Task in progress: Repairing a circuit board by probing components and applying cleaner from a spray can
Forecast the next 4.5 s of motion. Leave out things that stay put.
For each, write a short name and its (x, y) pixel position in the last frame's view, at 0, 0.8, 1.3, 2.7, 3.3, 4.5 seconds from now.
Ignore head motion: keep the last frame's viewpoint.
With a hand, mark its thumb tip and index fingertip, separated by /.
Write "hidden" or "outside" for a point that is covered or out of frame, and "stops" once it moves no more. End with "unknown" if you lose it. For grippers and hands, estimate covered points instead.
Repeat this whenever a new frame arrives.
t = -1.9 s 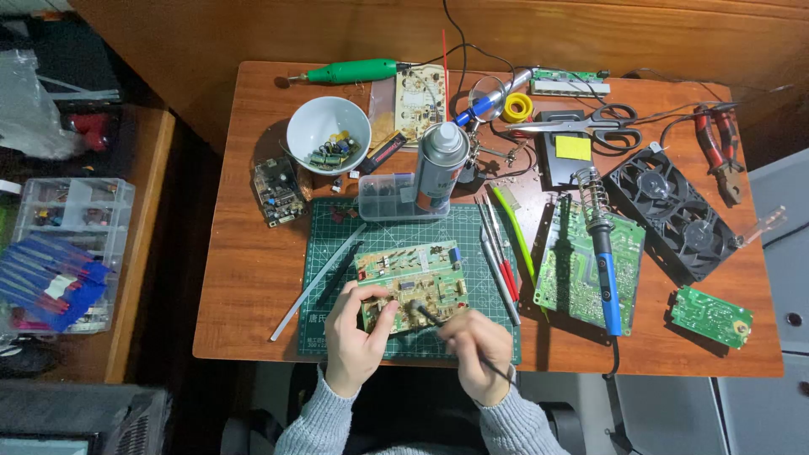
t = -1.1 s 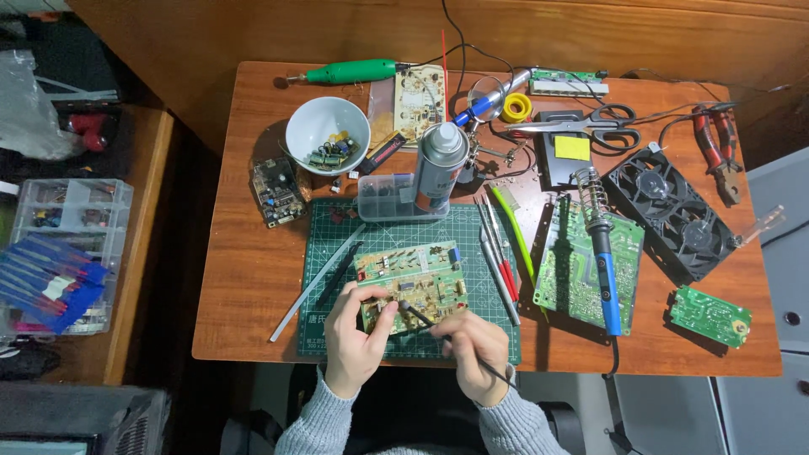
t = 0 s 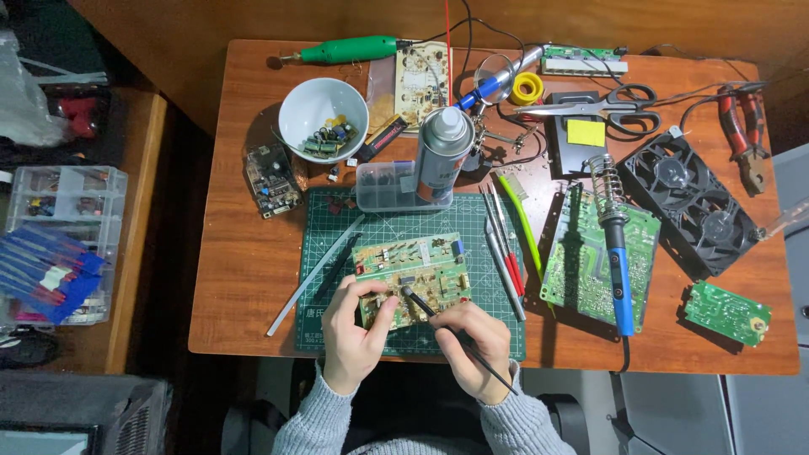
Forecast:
right hand: (440, 326)/(432, 324) (458, 319)/(435, 323) (452, 327)/(432, 328) (465, 319)/(440, 324) (459, 319)/(438, 323) (453, 319)/(436, 325)

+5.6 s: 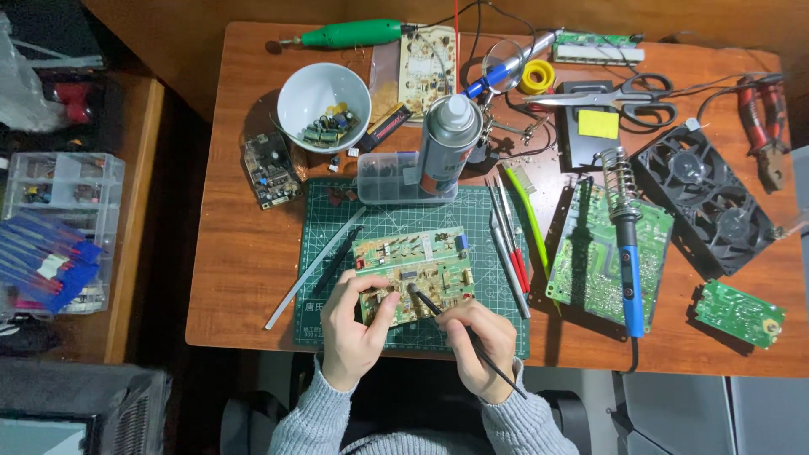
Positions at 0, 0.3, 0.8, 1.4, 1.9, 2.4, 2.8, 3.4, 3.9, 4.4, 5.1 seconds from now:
green and tan circuit board with blue connector: (415, 277) (413, 275) (418, 277) (417, 276) (415, 274) (407, 272) (402, 269) (424, 268) (423, 270) (423, 270) (431, 271)
thin black brush: (468, 340) (469, 342) (475, 336) (492, 335) (487, 338) (493, 346) (494, 303) (486, 270) stops
spray can with red straw: (446, 147) (446, 147) (446, 147) (446, 147) (446, 147) (446, 147) (446, 147) (446, 147) (446, 147) (446, 147) (495, 182)
left hand: (392, 294)/(385, 285) (390, 292)/(382, 285) (397, 294)/(386, 285) (394, 294)/(383, 284) (393, 294)/(382, 293) (387, 293)/(374, 300) (384, 290)/(373, 293) (414, 283)/(390, 257) (347, 267)/(329, 244) (392, 283)/(361, 256) (421, 280)/(409, 235)
right hand: (453, 317)/(438, 324) (448, 325)/(437, 329) (467, 320)/(445, 326) (493, 318)/(462, 322) (497, 321)/(466, 325) (508, 331)/(478, 340) (475, 311)/(485, 280) (444, 358)/(478, 267) (454, 301)/(455, 286) (473, 257)/(503, 217) (475, 197)/(533, 143)

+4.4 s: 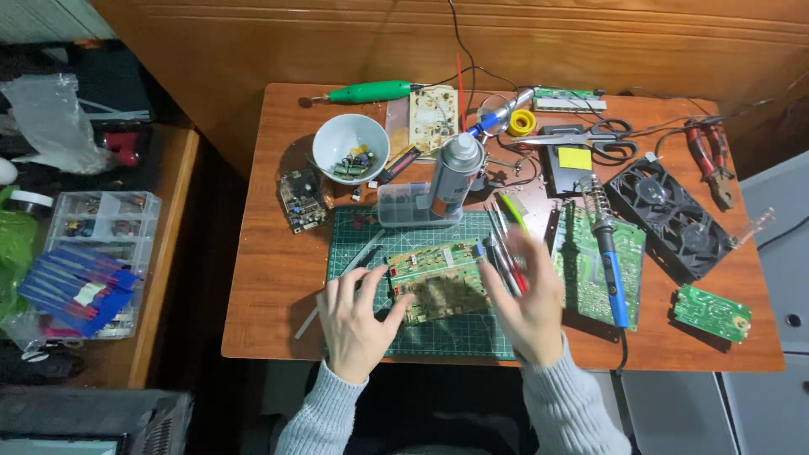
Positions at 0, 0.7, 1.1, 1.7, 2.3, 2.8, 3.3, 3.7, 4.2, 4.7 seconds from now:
green and tan circuit board with blue connector: (439, 282) (445, 283) (440, 281) (391, 238) stops
spray can with red straw: (455, 176) (499, 202) (543, 267) (507, 322) (491, 332) (492, 335) (490, 339) (493, 346) (501, 353) (499, 353)
left hand: (411, 295)/(383, 272) (435, 294)/(423, 254) (432, 274)/(420, 260) (392, 256)/(365, 243) (386, 258)/(367, 245) stops
right hand: (484, 265)/(507, 231) (484, 212)/(529, 167) (534, 288)/(579, 233) (482, 332)/(502, 276) (466, 336)/(480, 290) (468, 342)/(482, 296) (465, 345)/(479, 298) (467, 352)/(479, 307) (476, 359)/(491, 313) (475, 361)/(489, 314)

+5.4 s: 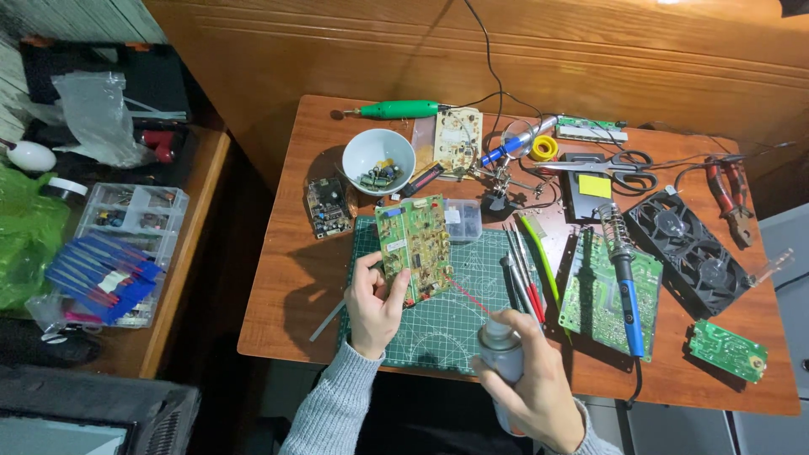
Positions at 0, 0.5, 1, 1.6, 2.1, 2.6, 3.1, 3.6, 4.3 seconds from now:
thin black brush: (513, 297) (513, 297) (513, 297) hidden hidden hidden (504, 298) (502, 299) (482, 325)
spray can with red straw: (503, 363) (492, 368) (493, 373) (524, 321) (474, 198) (471, 193) stops
left hand: (403, 270)/(385, 260) (401, 271)/(385, 262) (402, 272)/(385, 263) (402, 271)/(386, 262) (399, 268)/(385, 259) (402, 270)/(385, 261) (400, 271)/(383, 262) (405, 274)/(386, 266) (420, 279)/(396, 272)
right hand: (477, 364)/(495, 318) (469, 369)/(483, 323) (469, 376)/(483, 331) (516, 315)/(542, 263) (447, 197)/(491, 157) (459, 222)/(503, 163) (495, 301)/(501, 272) (498, 303)/(483, 291) (454, 306)/(451, 302)

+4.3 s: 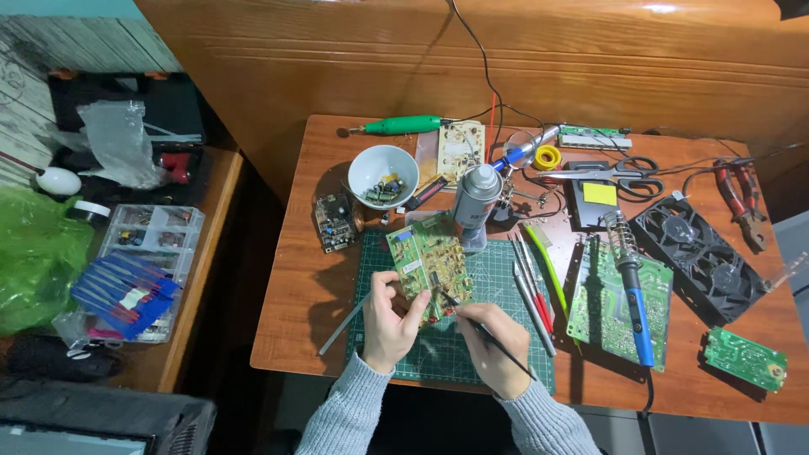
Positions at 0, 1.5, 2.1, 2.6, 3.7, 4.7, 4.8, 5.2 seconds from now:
thin black brush: (489, 336) (493, 339) (492, 340) (494, 337) (500, 332) stops
left hand: (426, 291)/(403, 285) (424, 288)/(402, 284) (423, 289)/(401, 283) (421, 288)/(402, 280) (411, 286)/(396, 277) stops
right hand: (460, 317)/(458, 313) (472, 315)/(467, 317) (471, 315)/(464, 321) (475, 317)/(466, 320) (476, 313)/(468, 320) (483, 314)/(470, 325) (483, 309)/(476, 320) (486, 312)/(477, 324)

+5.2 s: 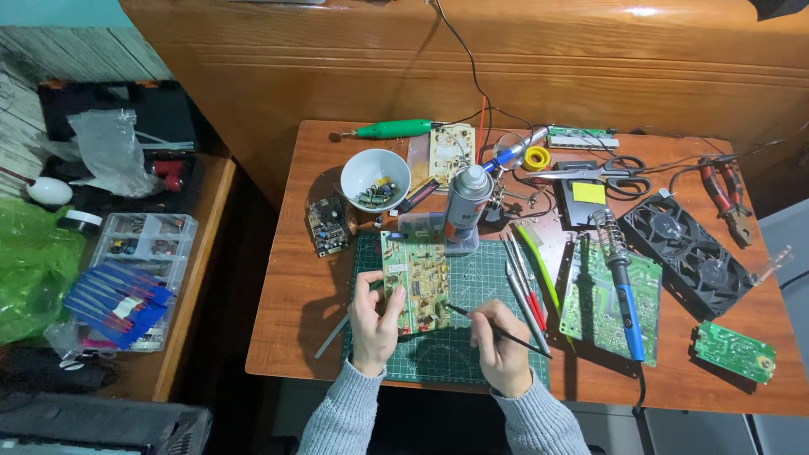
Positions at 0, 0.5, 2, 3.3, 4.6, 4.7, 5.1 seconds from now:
thin black brush: (498, 331) (491, 327) (494, 333) (509, 346) (513, 296) (518, 286) (499, 315)
left hand: (399, 287)/(388, 282) (401, 288)/(387, 284) (408, 292)/(395, 285) (411, 300)/(399, 292) (404, 293)/(392, 287) (404, 293)/(391, 289) (418, 303)/(400, 296)
right hand: (479, 312)/(470, 325) (467, 315)/(464, 318) (482, 315)/(464, 328) (501, 327)/(480, 345) (503, 324)/(505, 281) (507, 313)/(502, 283) (501, 312)/(575, 289)

